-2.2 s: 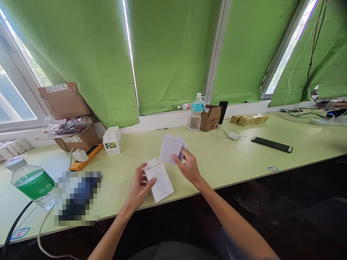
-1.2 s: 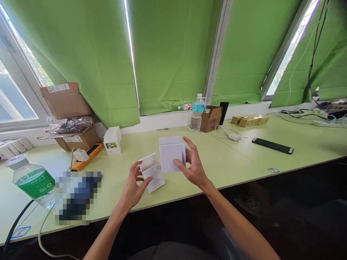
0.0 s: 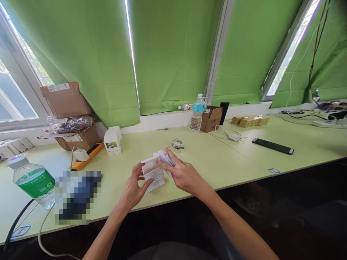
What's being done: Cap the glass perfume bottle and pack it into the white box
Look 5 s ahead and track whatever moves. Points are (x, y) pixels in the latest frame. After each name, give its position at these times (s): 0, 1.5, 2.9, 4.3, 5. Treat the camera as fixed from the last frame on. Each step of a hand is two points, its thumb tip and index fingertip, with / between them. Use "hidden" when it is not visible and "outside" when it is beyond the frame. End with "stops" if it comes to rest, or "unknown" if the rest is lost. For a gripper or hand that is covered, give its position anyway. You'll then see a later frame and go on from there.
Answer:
white cardboard insert: (166, 161) (169, 172) stops

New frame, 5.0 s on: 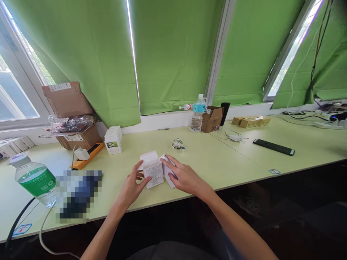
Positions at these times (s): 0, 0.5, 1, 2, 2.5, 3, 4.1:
white printed carton box: (153, 170) (153, 171) (153, 171) (156, 176) (157, 176) stops
white cardboard insert: (168, 172) (169, 170) (170, 156) (168, 161) (165, 161) (164, 160) (159, 165)
left hand: (150, 176)/(143, 162) (150, 177)/(142, 160) (150, 177)/(141, 160) (153, 182)/(146, 161) (153, 182)/(145, 161) (152, 181)/(147, 161) (150, 176)/(152, 167)
right hand: (173, 174)/(161, 159) (175, 171)/(166, 152) (178, 162)/(180, 140) (174, 168)/(178, 156) (173, 165)/(175, 155) (173, 163)/(172, 155) (169, 169)/(166, 157)

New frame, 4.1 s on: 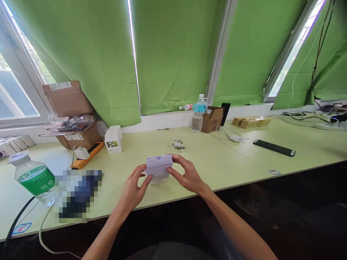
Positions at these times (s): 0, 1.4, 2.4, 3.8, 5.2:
right hand: (169, 169)/(166, 157) (167, 173)/(163, 163) (167, 173)/(162, 162) (166, 174)/(162, 171) (166, 175)/(161, 171)

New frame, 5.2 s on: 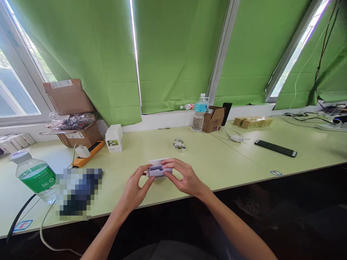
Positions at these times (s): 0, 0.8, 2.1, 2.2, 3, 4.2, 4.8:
left hand: (153, 177)/(153, 167) (152, 178)/(153, 167) (153, 177)/(154, 168) (153, 177)/(154, 168) (153, 178)/(155, 169) (151, 177)/(155, 175) (149, 174)/(152, 172)
right hand: (167, 174)/(163, 170) (166, 174)/(163, 171) (166, 174)/(162, 171) (166, 175)/(162, 171) (164, 175)/(161, 172) (164, 174)/(161, 171) (164, 171)/(160, 163)

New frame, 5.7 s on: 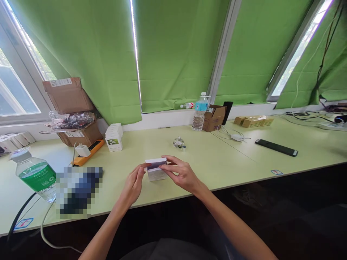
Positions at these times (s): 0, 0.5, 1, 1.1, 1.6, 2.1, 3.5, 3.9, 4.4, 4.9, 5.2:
white printed carton box: (156, 170) (156, 170) (156, 170) (157, 170) (156, 168) (148, 164) (144, 155) stops
glass perfume bottle: (179, 142) (179, 142) (179, 142) (179, 142) (179, 142) (179, 142) (179, 142) (178, 142) (172, 146) (168, 152) (163, 158)
left hand: (145, 170)/(151, 164) (149, 172)/(152, 164) (150, 173)/(152, 163) (151, 175)/(151, 162) (150, 173)/(143, 157) (146, 172)/(141, 160) (146, 176)/(144, 165) (147, 177)/(144, 166) (146, 177)/(144, 167) (144, 173)/(145, 169) (147, 174)/(148, 172)
right hand: (166, 170)/(159, 168) (164, 171)/(158, 167) (163, 172)/(158, 166) (164, 172)/(158, 165) (164, 170)/(159, 160) (162, 175)/(158, 156) (176, 153)/(174, 147) (179, 142)/(181, 137) (173, 147)/(173, 146) (169, 153)/(169, 151) (165, 159)/(164, 155)

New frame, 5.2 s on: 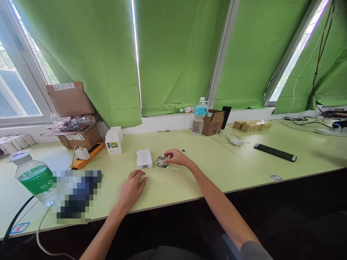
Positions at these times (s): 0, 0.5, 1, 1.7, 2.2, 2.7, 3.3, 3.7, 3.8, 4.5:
glass perfume bottle: (162, 162) (156, 165) stops
small silver perfume cap: (183, 151) (183, 151) (183, 151) (185, 149) (175, 154) (170, 159) (169, 162) stops
right hand: (164, 163)/(163, 159) (158, 168)/(156, 162) (163, 153)/(161, 156) (182, 152)/(183, 150) (173, 160)/(171, 157) (169, 165)/(168, 162) unknown

